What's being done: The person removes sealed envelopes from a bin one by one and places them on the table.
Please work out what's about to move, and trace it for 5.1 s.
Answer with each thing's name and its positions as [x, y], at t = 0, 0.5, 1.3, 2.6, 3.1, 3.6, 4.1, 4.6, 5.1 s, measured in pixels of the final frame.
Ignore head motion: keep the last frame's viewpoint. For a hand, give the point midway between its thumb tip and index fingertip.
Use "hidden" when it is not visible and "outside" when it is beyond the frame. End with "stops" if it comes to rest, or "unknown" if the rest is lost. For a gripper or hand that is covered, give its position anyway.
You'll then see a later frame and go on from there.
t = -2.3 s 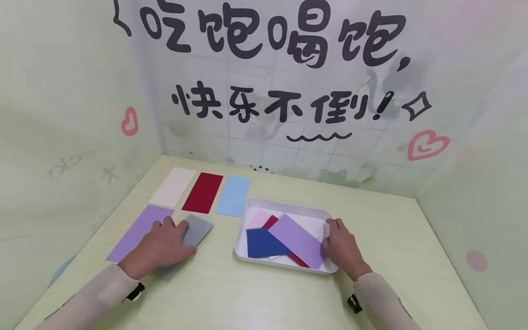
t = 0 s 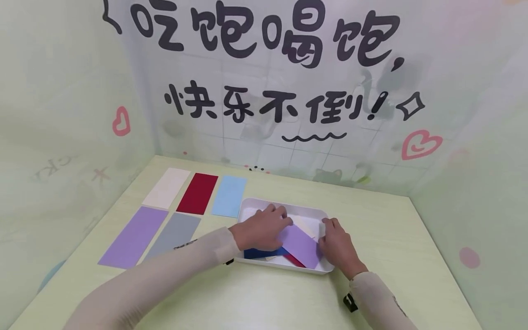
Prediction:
purple envelope: [295, 242] [299, 246] [301, 246] [244, 207] [209, 234] [211, 251] [212, 253] [212, 270] [212, 270]
left hand: [279, 231] [289, 246] [292, 246] [239, 212] [208, 229] [209, 246] [212, 247] [234, 214] [242, 205]

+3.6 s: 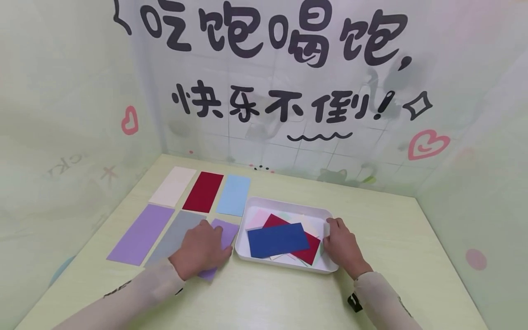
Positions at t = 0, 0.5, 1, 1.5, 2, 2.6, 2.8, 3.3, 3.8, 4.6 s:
purple envelope: [218, 247] [219, 249] [218, 266] stops
dark blue envelope: [277, 240] [277, 240] [277, 240] [277, 240] [277, 240] [277, 240] [277, 240] [275, 242] [279, 238] [300, 208]
left hand: [214, 244] [217, 245] [239, 213] [247, 204] [246, 205] [244, 210] stops
right hand: [319, 228] [319, 228] [319, 229] [319, 228] [320, 228] [318, 218] [295, 229] [275, 243] [276, 241] [298, 218]

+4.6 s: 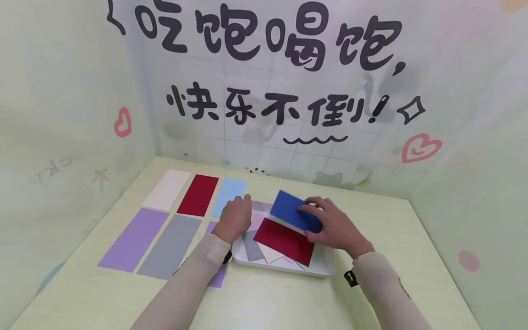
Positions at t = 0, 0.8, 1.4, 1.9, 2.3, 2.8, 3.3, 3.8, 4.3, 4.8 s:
dark blue envelope: [299, 213] [338, 207] stops
dark red envelope: [285, 241] [285, 241] [285, 241] [285, 241] [285, 241] [285, 241] [285, 241] [281, 240] [284, 239] [296, 222]
right hand: [294, 220] [330, 206] [327, 210] [327, 211] [329, 209] [319, 203] [285, 230] [276, 247] [276, 247] [288, 233]

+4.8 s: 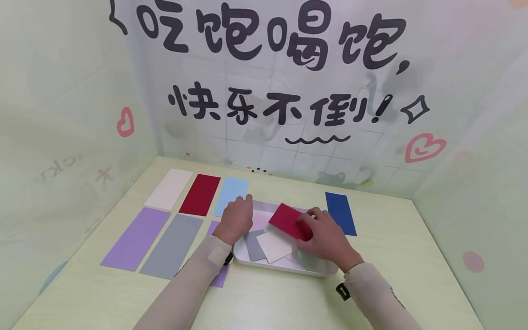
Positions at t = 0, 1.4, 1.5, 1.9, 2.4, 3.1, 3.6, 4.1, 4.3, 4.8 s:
dark red envelope: [297, 225] [364, 217] stops
right hand: [290, 233] [357, 218] [357, 219] [357, 221] [356, 221] [340, 209] [304, 213] [280, 243] stops

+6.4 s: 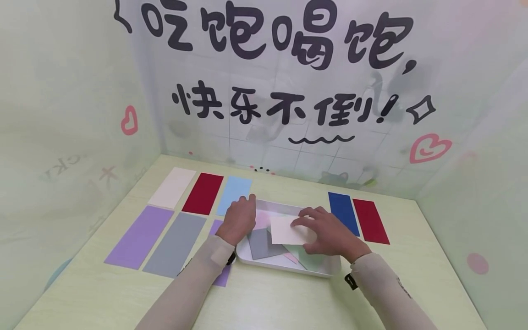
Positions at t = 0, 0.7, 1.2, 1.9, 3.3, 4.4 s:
cream envelope: [299, 230] [311, 221] [325, 217] [360, 215] [398, 226] [399, 229]
right hand: [290, 236] [303, 229] [319, 224] [352, 221] [386, 228] [342, 212]

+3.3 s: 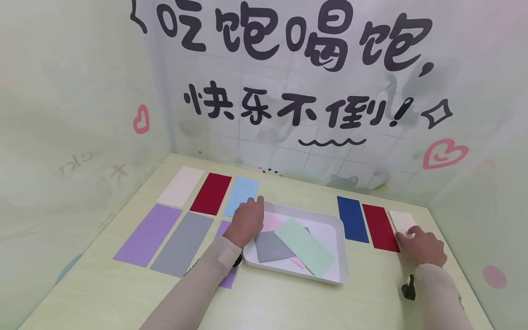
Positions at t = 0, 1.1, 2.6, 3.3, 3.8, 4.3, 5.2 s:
mint green envelope: [304, 247] [304, 247] [301, 244] [302, 245] [303, 239] [305, 236] [331, 230]
right hand: [397, 234] [352, 216] [293, 251] [293, 250] [292, 243] [293, 240] [323, 238]

